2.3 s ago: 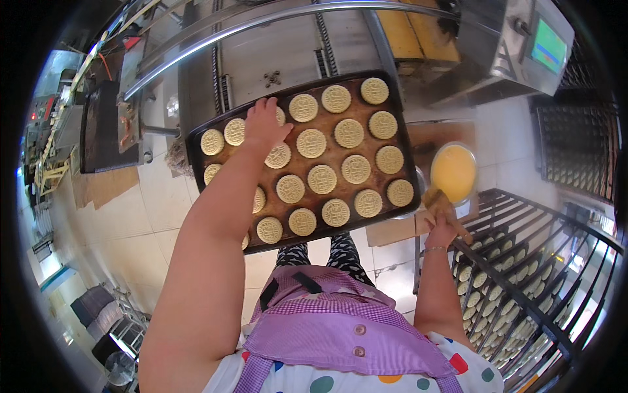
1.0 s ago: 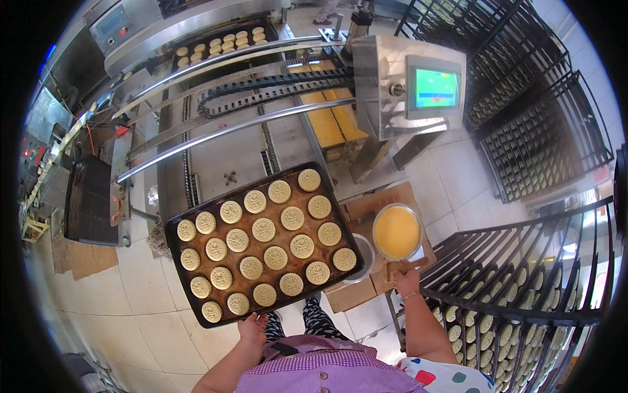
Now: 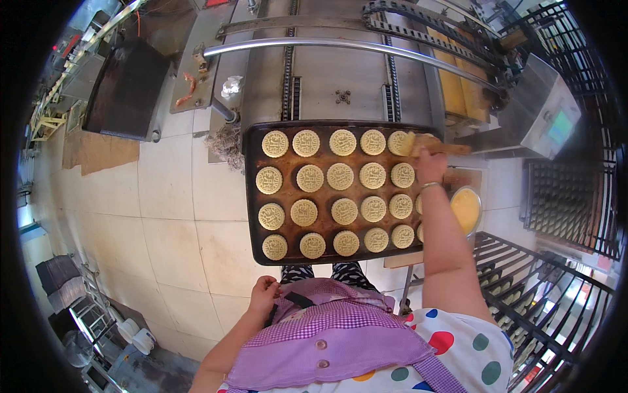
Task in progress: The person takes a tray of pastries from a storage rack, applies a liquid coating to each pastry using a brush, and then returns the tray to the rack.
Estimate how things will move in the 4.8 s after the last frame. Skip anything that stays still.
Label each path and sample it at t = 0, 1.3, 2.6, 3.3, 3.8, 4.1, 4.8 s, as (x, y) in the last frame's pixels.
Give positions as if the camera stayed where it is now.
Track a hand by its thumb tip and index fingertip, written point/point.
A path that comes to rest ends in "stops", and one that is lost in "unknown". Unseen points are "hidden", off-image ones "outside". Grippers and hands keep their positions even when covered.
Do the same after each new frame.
wooden pastry brush: (432, 147) (428, 179) (476, 229) (459, 243) (392, 225) (402, 208) (404, 203)
left hand: (277, 283)/(275, 281) (277, 287)/(274, 283) (334, 289)/(330, 279) (327, 289)/(319, 279) (304, 296)/(297, 286) (284, 301)/(277, 291) (264, 297)/(257, 288)
right hand: (423, 147)/(424, 144) (422, 180)/(425, 176) (470, 226)/(475, 225) (452, 243)/(460, 236) (383, 229)/(398, 211) (392, 210)/(403, 197) (390, 204)/(398, 204)

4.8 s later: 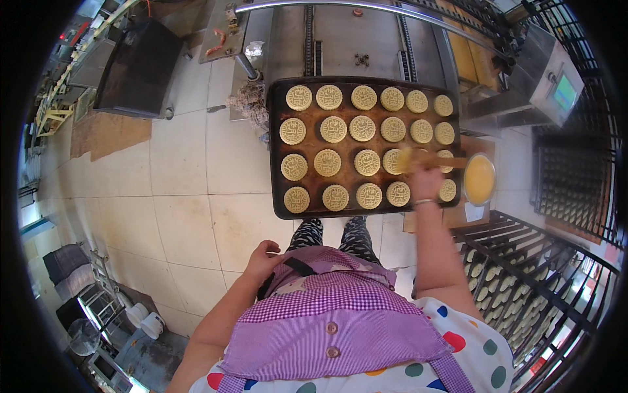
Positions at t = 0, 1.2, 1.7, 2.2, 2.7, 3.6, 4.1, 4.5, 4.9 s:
wooden pastry brush: (428, 161) (472, 200) (284, 187) (289, 75) (338, 100) (443, 192) (471, 105) (461, 210) (381, 205)
left hand: (284, 257)/(276, 247) (289, 258)/(282, 247) (278, 263)/(272, 255) (268, 266)/(262, 260) (272, 259)/(265, 253) (324, 251)/(317, 242) (332, 254)/(325, 243) (312, 254)/(306, 243) (283, 252)/(278, 240)
right hand: (415, 161)/(422, 163) (465, 202)/(468, 199) (291, 202)/(288, 190) (298, 82)/(300, 74) (339, 112)/(351, 112) (439, 199)/(435, 195) (465, 106)/(467, 102) (449, 210)/(451, 203) (365, 209)/(369, 198)

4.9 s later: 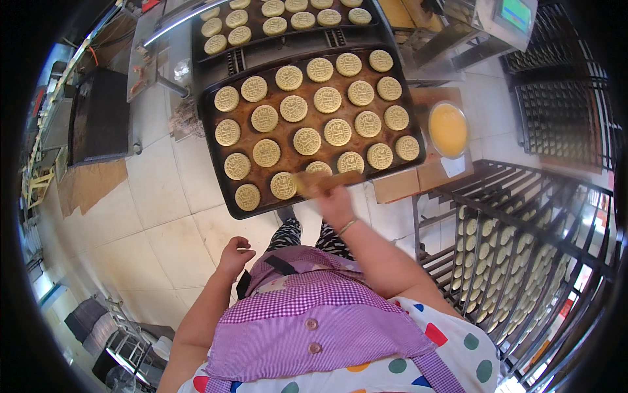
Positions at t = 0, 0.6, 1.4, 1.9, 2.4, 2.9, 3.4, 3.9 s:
dark baking tray of pastries: (312, 120) (312, 120) (313, 122) (323, 163) (380, 264) (411, 260) (430, 239) hidden
wooden pastry brush: (326, 182) (390, 158) hidden hidden (411, 154) stops
left hand: (254, 254)/(247, 244) (218, 216)/(211, 213) (206, 183)/(218, 182) (210, 210)/(221, 203) (323, 270)/(331, 252) (396, 233)/(399, 226) (419, 203)/(412, 199) (422, 224)/(425, 213)
right hand: (314, 190)/(317, 179) (383, 161)/(391, 150) (431, 153)/(410, 156) (424, 192)/(411, 199) (405, 311)/(392, 307) (409, 314)/(398, 310) (422, 295)/(417, 286) (423, 275)/(421, 268)

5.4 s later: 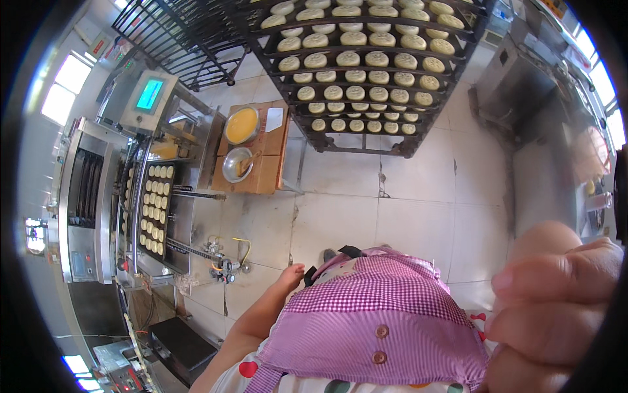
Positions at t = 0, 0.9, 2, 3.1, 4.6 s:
left hand: (303, 274)/(304, 267) (310, 278)/(310, 270) (315, 282)/(315, 274) (322, 282)/(322, 272) (325, 283)/(325, 276)
right hand: (510, 345)/(530, 348) (554, 360)/(564, 361) unknown

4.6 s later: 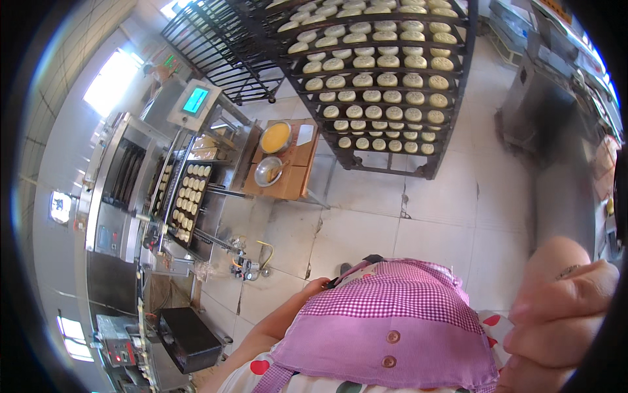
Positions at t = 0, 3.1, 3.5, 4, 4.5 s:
left hand: (330, 288)/(331, 282) (340, 291)/(339, 287) (338, 295)/(338, 292) (324, 299)/(323, 294) (285, 270)/(286, 265)
right hand: (533, 376)/(539, 388) (464, 263)/(463, 261) (454, 234)/(452, 233) (435, 230)/(434, 232) (387, 220)/(388, 222)

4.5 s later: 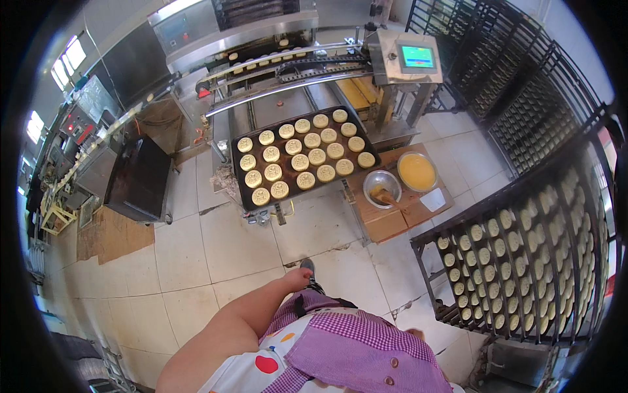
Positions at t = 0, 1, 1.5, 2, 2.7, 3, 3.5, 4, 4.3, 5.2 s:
dark baking tray of pastries: (302, 155) (319, 132) (325, 142) (326, 159) (325, 167) (324, 170) (320, 175) (311, 185) stops
wooden pastry brush: (389, 198) (395, 202) (408, 185) (402, 188) (441, 159) (439, 168) (424, 174) (346, 139) (309, 141) (335, 126)
left hand: (307, 281)/(310, 275) (307, 210)/(308, 211) (307, 220)/(307, 220) (307, 235)/(307, 235) (303, 234)/(304, 235) (304, 234)/(303, 236) (306, 234)/(306, 236) (303, 249)/(307, 252) (286, 260)/(286, 259) (266, 274)/(266, 275)
right hand: (406, 333)/(403, 333) (417, 223)/(425, 225) (426, 200)/(429, 197) (398, 202)/(398, 194) (440, 171)/(443, 174) (438, 179)/(438, 182) (423, 192)/(427, 185) (342, 148)/(345, 142) (304, 146)/(306, 139) (340, 132)/(345, 133)

